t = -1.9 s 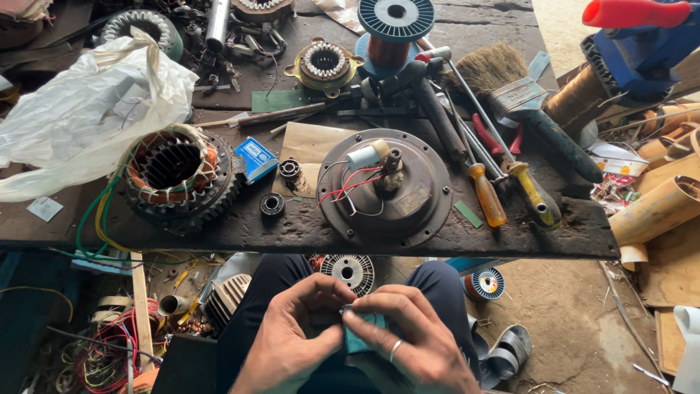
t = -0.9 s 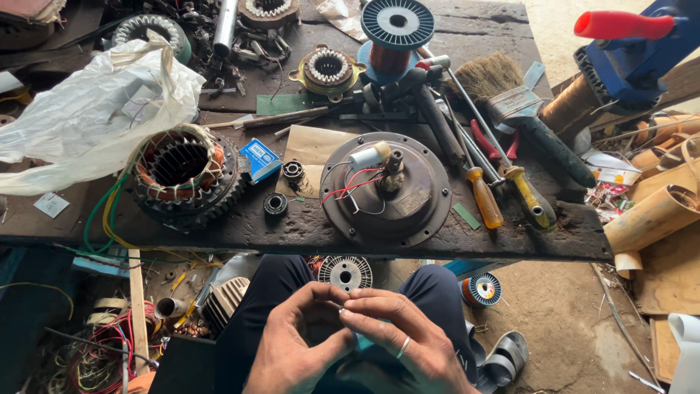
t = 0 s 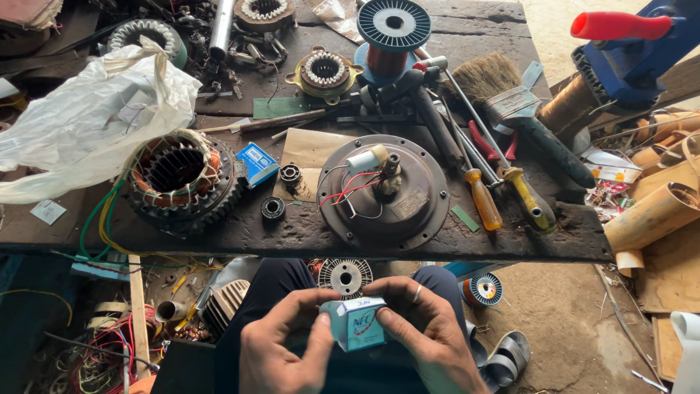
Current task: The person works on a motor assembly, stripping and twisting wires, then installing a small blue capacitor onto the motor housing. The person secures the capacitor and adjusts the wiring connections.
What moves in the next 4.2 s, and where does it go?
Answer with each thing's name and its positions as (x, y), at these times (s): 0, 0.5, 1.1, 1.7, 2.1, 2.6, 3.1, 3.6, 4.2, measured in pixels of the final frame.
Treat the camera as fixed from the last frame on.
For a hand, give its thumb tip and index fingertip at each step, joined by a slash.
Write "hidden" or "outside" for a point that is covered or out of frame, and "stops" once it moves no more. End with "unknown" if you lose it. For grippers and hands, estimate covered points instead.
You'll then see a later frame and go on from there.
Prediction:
small blue cardboard box: (357, 324) (359, 341) (368, 327) (391, 289) (383, 305) (370, 338) (464, 291) (393, 333) (382, 341)
left hand: (325, 317)/(335, 299) (346, 343)/(348, 324) (353, 341)/(354, 318) (334, 347)/(344, 294) (366, 329)/(359, 318) (348, 359)/(343, 347) (328, 385)/(349, 369) (372, 331)/(375, 301) (367, 324)/(366, 315)
right hand: (382, 314)/(371, 292) (368, 329)/(361, 321) (385, 300)/(378, 301) (405, 274)/(394, 264) (381, 299)/(378, 279) (369, 321)/(362, 301) (444, 286)/(453, 275) (409, 311)/(401, 300) (382, 325)/(388, 316)

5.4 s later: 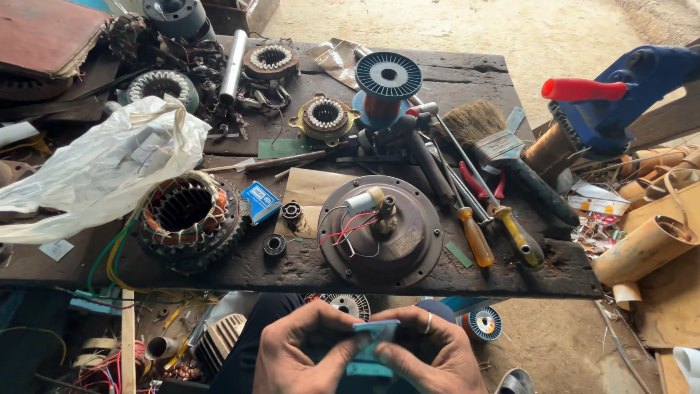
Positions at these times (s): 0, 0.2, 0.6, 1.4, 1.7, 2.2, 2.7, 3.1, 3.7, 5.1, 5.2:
small blue cardboard box: (372, 349) (376, 344) (376, 350) (409, 330) (436, 267) (432, 243) (433, 244) (430, 240) (428, 246) hidden hidden
pale blue cylindrical capacitor: (364, 200) (364, 200) (364, 200) (357, 202) (368, 204) (421, 224) (429, 233) (426, 231) (419, 241) (357, 212) (357, 214)
left hand: (358, 341)/(358, 331) (363, 363)/(364, 332) (364, 358)/(366, 340) (348, 212)/(345, 196) (360, 228)/(368, 193) (414, 242)/(426, 187) (417, 252)/(423, 221) (416, 243)/(424, 217) (406, 254)/(407, 230) (347, 224)/(339, 206) (345, 226)/(342, 208)
right hand: (387, 355)/(380, 325) (387, 351)/(383, 330) (389, 358)/(387, 335) (423, 340)/(426, 315) (452, 277)/(458, 247) (452, 235)/(448, 214) (438, 254)/(430, 221) (433, 250)/(428, 217) (425, 262)/(427, 228) (374, 222)/(365, 189) (375, 221)/(365, 192)

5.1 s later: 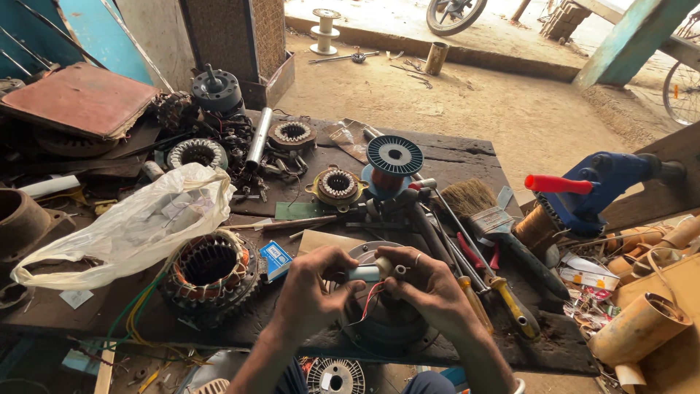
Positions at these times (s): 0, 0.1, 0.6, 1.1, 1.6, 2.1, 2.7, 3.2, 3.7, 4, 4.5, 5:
pale blue cylindrical capacitor: (369, 273) (369, 275) (372, 266) (372, 265) (368, 267) (365, 272) (352, 254) (360, 253) stops
left hand: (361, 284)/(354, 267) (358, 285)/(357, 269) (368, 276)/(358, 259) (369, 276)/(355, 259) (368, 277)/(352, 259) (368, 285)/(352, 264) (353, 262)/(342, 250) (363, 261)/(352, 249) (360, 257)/(350, 246) (358, 255)/(348, 244) (354, 262)/(343, 251) (357, 258)/(347, 247)
right hand: (385, 283)/(377, 252) (385, 282)/(376, 254) (385, 292)/(379, 253) (381, 289)/(383, 251) (373, 289)/(381, 246) (370, 287)/(377, 250) (398, 291)/(377, 257) (409, 273)/(385, 254) (408, 252)/(389, 242) (390, 242)/(378, 230) (381, 248)/(373, 237) (388, 240)/(374, 230)

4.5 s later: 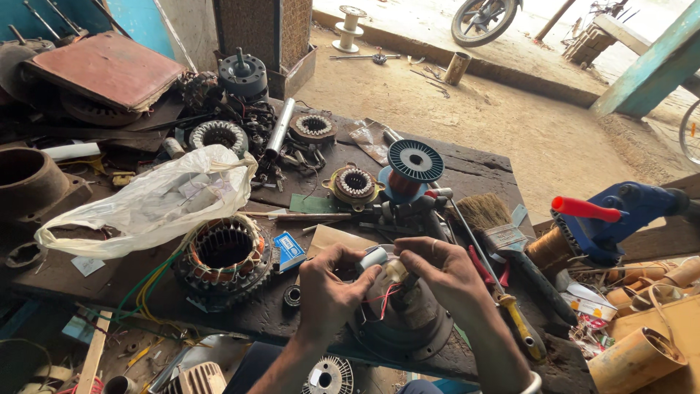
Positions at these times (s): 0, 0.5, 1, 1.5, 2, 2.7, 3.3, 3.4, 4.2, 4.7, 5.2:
pale blue cylindrical capacitor: (375, 258) (378, 254) (392, 247) (396, 251) (407, 263) (409, 271) (427, 276) (430, 280) (447, 284) (448, 276) (450, 279)
left hand: (377, 266)/(366, 254) (380, 262)/(370, 250) (394, 252)/(387, 243) (395, 252)/(390, 245) (390, 280)/(396, 253) (392, 273)/(396, 261) (406, 286)/(417, 266) (412, 284)/(423, 266) (426, 275)/(436, 267) (419, 271)/(429, 259) (423, 307)/(442, 266)
right hand: (404, 255)/(395, 243) (411, 248)/(397, 236) (404, 254)/(391, 235) (403, 263)/(393, 241) (416, 275)/(405, 252) (415, 287)/(403, 261) (430, 292)/(424, 265) (436, 297)/(429, 270) (453, 301)/(449, 274) (450, 290)/(450, 265) (460, 301)/(450, 270)

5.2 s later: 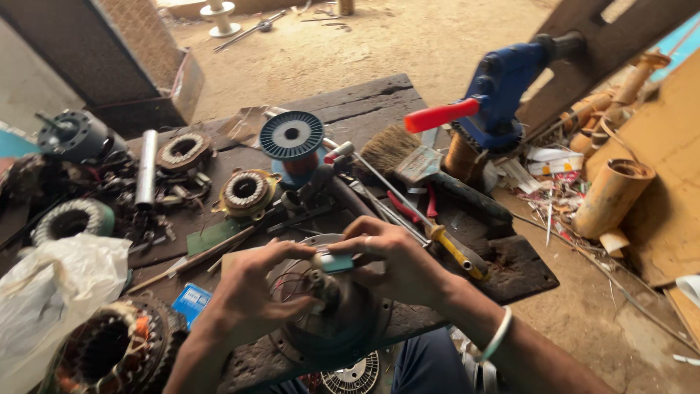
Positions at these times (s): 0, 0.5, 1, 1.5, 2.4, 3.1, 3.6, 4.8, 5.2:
pale blue cylindrical capacitor: (334, 262) (323, 265) (313, 265) (306, 269) (306, 263) (302, 263) (294, 269) (305, 266) (303, 265)
left hand: (316, 306)/(320, 253) (312, 306)/(315, 260) (302, 303)/(314, 263) (299, 320)/(297, 277) (310, 309)/(317, 251) (277, 324)/(254, 241) outside/(181, 364) outside/(198, 383) outside/(201, 389)
right hand: (356, 277)/(325, 254) (336, 276)/(321, 255) (331, 277)/(315, 252) (342, 268)/(329, 250) (344, 268)/(333, 250) (331, 265)/(321, 246) (326, 274)/(312, 254) (332, 277)/(322, 253) (331, 267)/(318, 246)

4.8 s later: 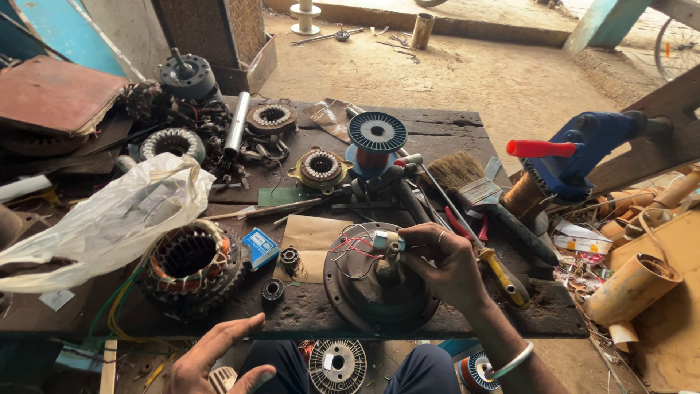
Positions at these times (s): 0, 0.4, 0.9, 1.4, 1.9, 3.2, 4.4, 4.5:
thin red wires: (354, 246) (354, 246) (354, 246) (354, 246) (354, 246) (350, 266) (357, 267) (357, 267)
left hand: (272, 367)/(260, 314) (271, 376)/(265, 319) (272, 381)/(264, 330) (275, 381)/(267, 328) (325, 297)/(318, 270) (334, 274)/(335, 260) (363, 286)/(339, 250) (369, 294)/(342, 255)
right hand: (403, 259)/(401, 235) (402, 251)/(394, 229) (401, 240)/(391, 233) (401, 250)/(392, 235) (416, 249)/(410, 229) (374, 275)/(374, 267) (373, 279)/(382, 271) (373, 279)/(383, 271)

